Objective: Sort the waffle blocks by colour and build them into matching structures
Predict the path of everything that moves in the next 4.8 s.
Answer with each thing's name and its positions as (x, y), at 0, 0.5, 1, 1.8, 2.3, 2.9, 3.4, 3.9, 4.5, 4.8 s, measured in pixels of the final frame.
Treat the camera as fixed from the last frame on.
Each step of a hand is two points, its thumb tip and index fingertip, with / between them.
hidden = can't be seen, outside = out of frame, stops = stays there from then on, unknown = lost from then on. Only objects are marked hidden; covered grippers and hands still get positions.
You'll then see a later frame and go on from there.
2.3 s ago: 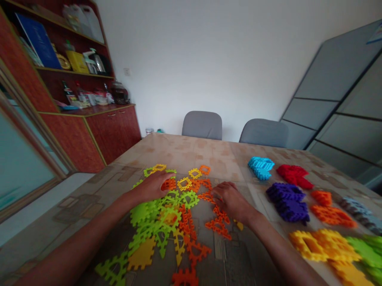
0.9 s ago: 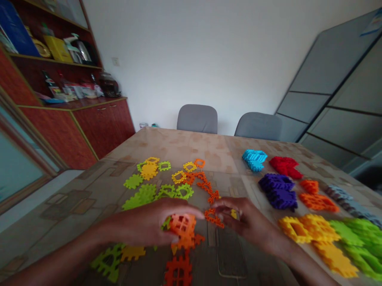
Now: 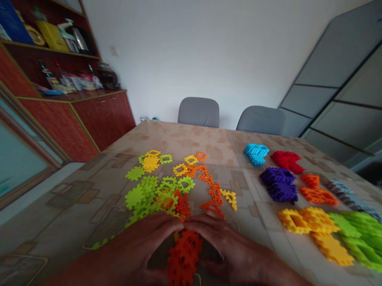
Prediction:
orange square waffle block with window: (189, 244) (189, 248) (206, 241) (218, 223) (221, 216) (221, 217) (220, 224) (221, 232) (219, 238) (198, 265)
left hand: (169, 283)/(185, 231) (159, 274)/(156, 259) unknown
right hand: (201, 272)/(181, 231) (196, 282)/(176, 242) (214, 273)/(194, 223) (220, 243)/(211, 205) (218, 230)/(216, 195) (220, 230)/(215, 201) (219, 238)/(211, 209) (230, 248)/(212, 218) (221, 257)/(212, 219) outside/(189, 251)

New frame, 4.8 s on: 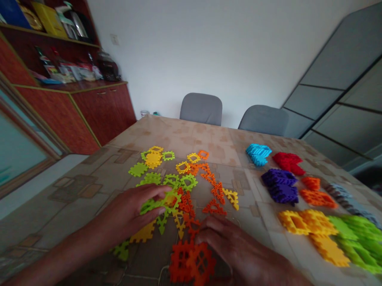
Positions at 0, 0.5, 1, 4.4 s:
stack of orange square waffle blocks: (181, 263) (181, 263) (184, 267) (197, 256)
orange square waffle block with window: (201, 262) (184, 258) (185, 263) hidden
left hand: (164, 205)/(171, 190) (162, 199)/(169, 190) (163, 201)/(169, 192) (190, 277)/(198, 231)
right hand: outside/(193, 249) outside/(184, 239) (189, 284)/(178, 255) (228, 213)/(223, 193)

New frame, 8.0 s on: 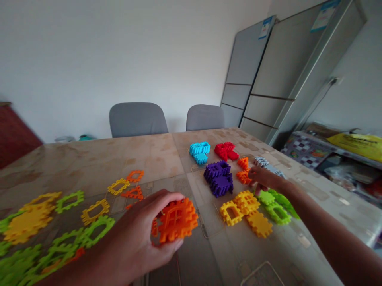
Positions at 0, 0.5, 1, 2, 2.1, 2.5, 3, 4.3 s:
stack of orange square waffle blocks: (177, 219) (201, 170) (222, 159) (176, 210) (178, 213) (177, 214) (183, 206) (179, 206)
left hand: (171, 229)/(183, 199) (205, 178)/(206, 162) (224, 167)/(220, 161) (164, 215)/(175, 191) (163, 212)/(173, 188) (166, 234)/(174, 199) (180, 216)/(185, 186) (162, 219)/(171, 193)
right hand: (246, 177)/(249, 180) (235, 170)/(238, 175) (239, 162)/(240, 165) (192, 221)/(185, 193) (190, 221)/(183, 192) (190, 221)/(184, 193) (195, 212)/(188, 192) (183, 224)/(170, 189)

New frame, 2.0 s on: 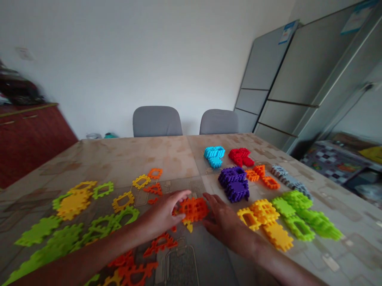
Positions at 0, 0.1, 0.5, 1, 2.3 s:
left hand: (181, 213)/(191, 192) (180, 210)/(190, 189) (183, 232)/(191, 199) (196, 216)/(201, 188) (180, 216)/(188, 193)
right hand: (208, 222)/(201, 194) (206, 222)/(199, 193) (205, 222)/(200, 194) (211, 214)/(203, 194) (199, 224)/(187, 188)

